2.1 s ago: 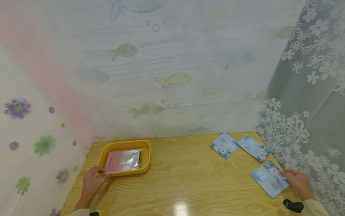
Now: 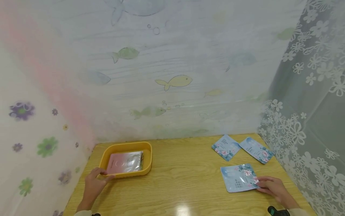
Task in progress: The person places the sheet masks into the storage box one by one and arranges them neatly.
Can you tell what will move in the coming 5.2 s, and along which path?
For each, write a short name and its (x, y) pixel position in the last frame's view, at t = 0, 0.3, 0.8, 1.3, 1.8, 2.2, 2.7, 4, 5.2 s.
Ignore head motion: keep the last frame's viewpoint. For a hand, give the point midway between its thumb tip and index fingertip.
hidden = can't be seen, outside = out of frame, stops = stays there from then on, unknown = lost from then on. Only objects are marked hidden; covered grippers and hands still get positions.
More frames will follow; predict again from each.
blue floral sheet mask packet: (239, 178) (234, 175) (223, 171) (214, 166) (205, 164) (196, 163) (186, 161) (161, 156) (137, 154)
right hand: (255, 182) (249, 180) (237, 176) (229, 171) (219, 167) (211, 165) (201, 163) (175, 157) (150, 155)

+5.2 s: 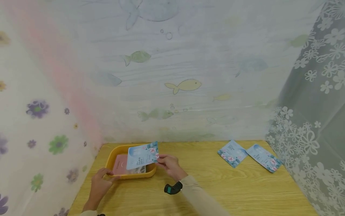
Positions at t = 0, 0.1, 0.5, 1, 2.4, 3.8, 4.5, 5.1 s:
blue floral sheet mask packet: (143, 155) (141, 155) (134, 157) (130, 162) stops
right hand: (156, 157) (154, 157) (145, 158) (140, 162) (143, 166) (186, 149) (204, 148) (219, 145)

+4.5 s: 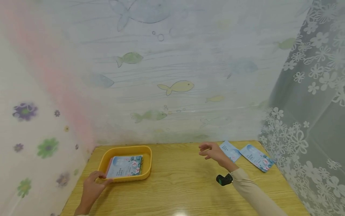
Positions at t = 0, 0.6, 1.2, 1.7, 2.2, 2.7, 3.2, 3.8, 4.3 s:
blue floral sheet mask packet: (229, 152) (229, 152) (229, 152) (229, 152) (229, 152) (225, 153) (221, 153) (220, 153) (218, 155)
right hand: (198, 149) (212, 146) (223, 148) (232, 150) (235, 153) (235, 154) (233, 156) (232, 156) (231, 158)

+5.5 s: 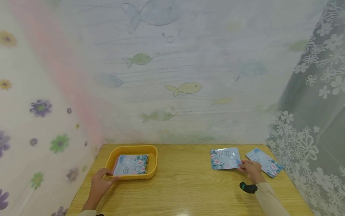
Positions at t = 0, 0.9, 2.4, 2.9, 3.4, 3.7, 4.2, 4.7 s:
blue floral sheet mask packet: (226, 158) (218, 156) (194, 150) (182, 149) (168, 150) (162, 150) (154, 151) (144, 152)
right hand: (239, 163) (231, 159) (206, 152) (195, 152) (182, 151) (176, 151) (167, 152) (156, 154)

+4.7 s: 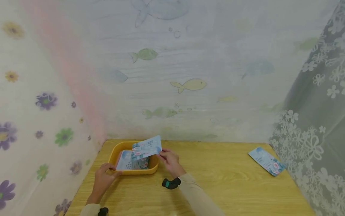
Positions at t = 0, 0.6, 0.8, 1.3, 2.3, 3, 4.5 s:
blue floral sheet mask packet: (147, 148) (135, 153) (135, 155) (133, 159) stops
right hand: (159, 150) (145, 153) (144, 156) (144, 163) (150, 159) (185, 148) (263, 158)

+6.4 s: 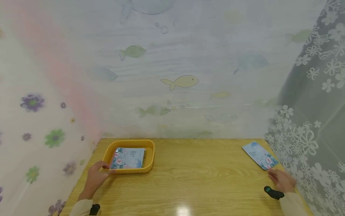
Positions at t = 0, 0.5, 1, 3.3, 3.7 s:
blue floral sheet mask packet: (260, 156) (260, 155) hidden hidden (222, 158)

